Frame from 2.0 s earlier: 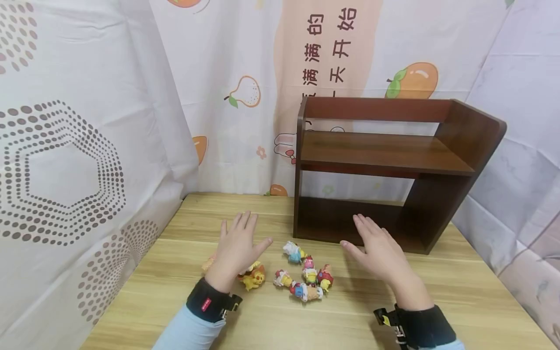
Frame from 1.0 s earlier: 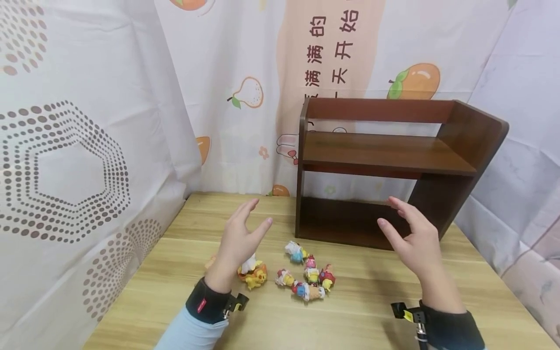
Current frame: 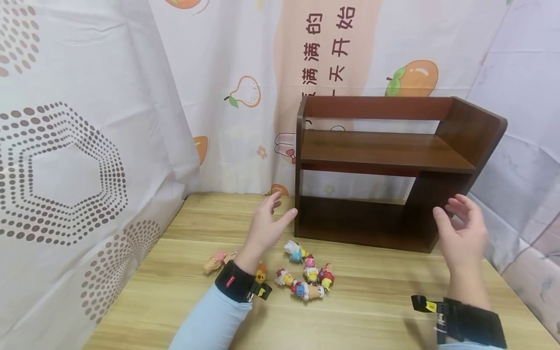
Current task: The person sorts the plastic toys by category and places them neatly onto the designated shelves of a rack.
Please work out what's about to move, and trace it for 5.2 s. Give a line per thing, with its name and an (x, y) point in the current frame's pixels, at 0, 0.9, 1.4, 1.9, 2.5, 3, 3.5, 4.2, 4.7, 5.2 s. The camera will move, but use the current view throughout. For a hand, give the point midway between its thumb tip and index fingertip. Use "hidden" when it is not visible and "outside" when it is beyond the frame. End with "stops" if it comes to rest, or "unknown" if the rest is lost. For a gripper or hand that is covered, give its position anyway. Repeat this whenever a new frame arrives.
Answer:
brown wooden shelf rack: (385, 169) (385, 169) (385, 169) (386, 171) (385, 171) (384, 171) (384, 171) (378, 172) (370, 171) (355, 172)
left hand: (294, 201) (306, 195) (307, 192) (306, 197) (304, 198) (304, 198) (304, 198) (299, 197) (292, 197) (280, 202)
right hand: (456, 203) (459, 215) (454, 213) (451, 212) unknown

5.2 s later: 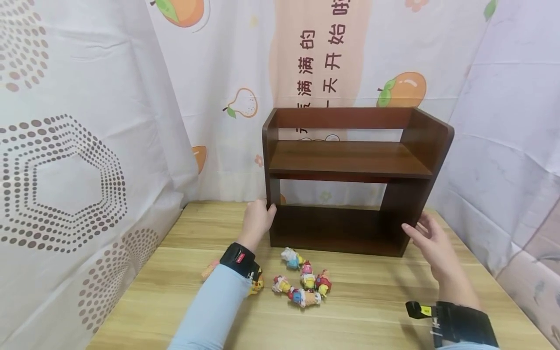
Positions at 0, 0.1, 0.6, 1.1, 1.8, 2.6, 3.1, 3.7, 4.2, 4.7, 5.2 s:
brown wooden shelf rack: (348, 178) (345, 178) (334, 178) (321, 178) (302, 178) (280, 179) (268, 180) stops
left hand: (276, 209) (273, 208) (263, 208) (252, 211) (233, 214) (212, 217) (201, 218) (202, 218) (200, 219) (200, 206) (198, 202)
right hand: (419, 218) (416, 218) (406, 219) (394, 220) (376, 222) (354, 225) (345, 226) (345, 225) (343, 223) (347, 219) (351, 215)

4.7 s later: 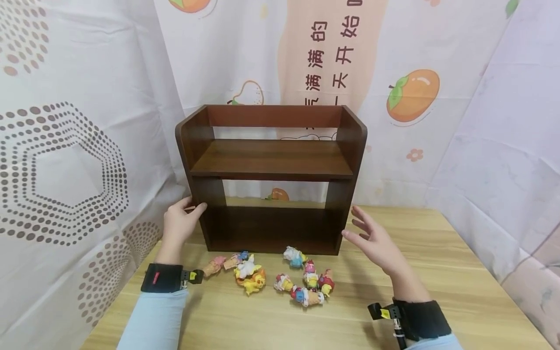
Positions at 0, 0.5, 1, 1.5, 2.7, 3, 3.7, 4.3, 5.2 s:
pink bear figurine with white and yellow base: (310, 274) (310, 274) (310, 274) (310, 274) (310, 274) (310, 274) (309, 275) (309, 275) (316, 256)
right hand: (354, 220) (359, 217) (340, 234) (330, 258) (314, 267) (311, 270) (310, 274) (312, 273) (318, 250)

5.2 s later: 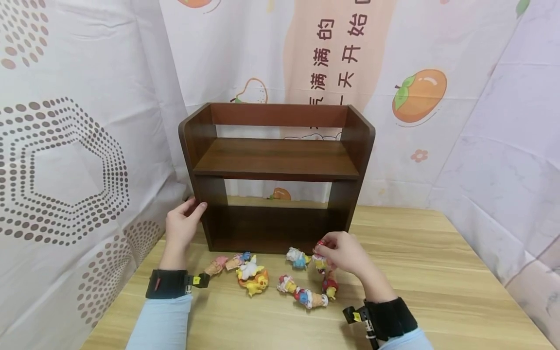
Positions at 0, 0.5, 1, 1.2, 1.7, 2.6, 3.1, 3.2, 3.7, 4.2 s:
pink bear figurine with white and yellow base: (320, 258) (323, 249) (325, 241) (326, 237) (321, 232) (315, 230) (315, 232) stops
right hand: (322, 252) (329, 244) (329, 239) (330, 236) (327, 231) stops

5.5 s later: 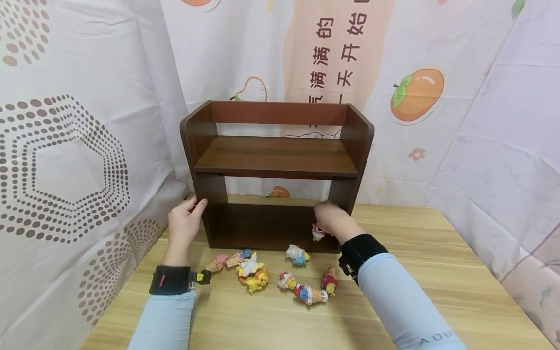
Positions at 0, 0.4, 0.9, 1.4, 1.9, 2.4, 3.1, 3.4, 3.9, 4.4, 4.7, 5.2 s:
right hand: (326, 225) (323, 216) (326, 212) (334, 222) (340, 236) (343, 249) (345, 267) (346, 273) (343, 284) (338, 289) stops

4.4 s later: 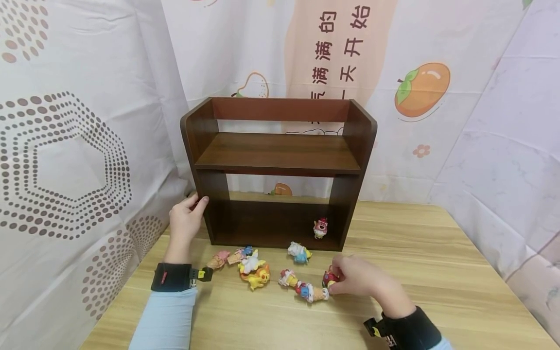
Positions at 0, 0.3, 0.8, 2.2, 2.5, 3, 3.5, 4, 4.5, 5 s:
dark red and yellow figurine: (331, 278) (331, 278) (331, 277) (331, 274) (331, 274) (330, 273) (331, 269) (334, 264) (335, 260) (337, 252)
right hand: (339, 287) (338, 289) (338, 288) (341, 285) (340, 285) (343, 282) (341, 274) (341, 266) (343, 259) (345, 251)

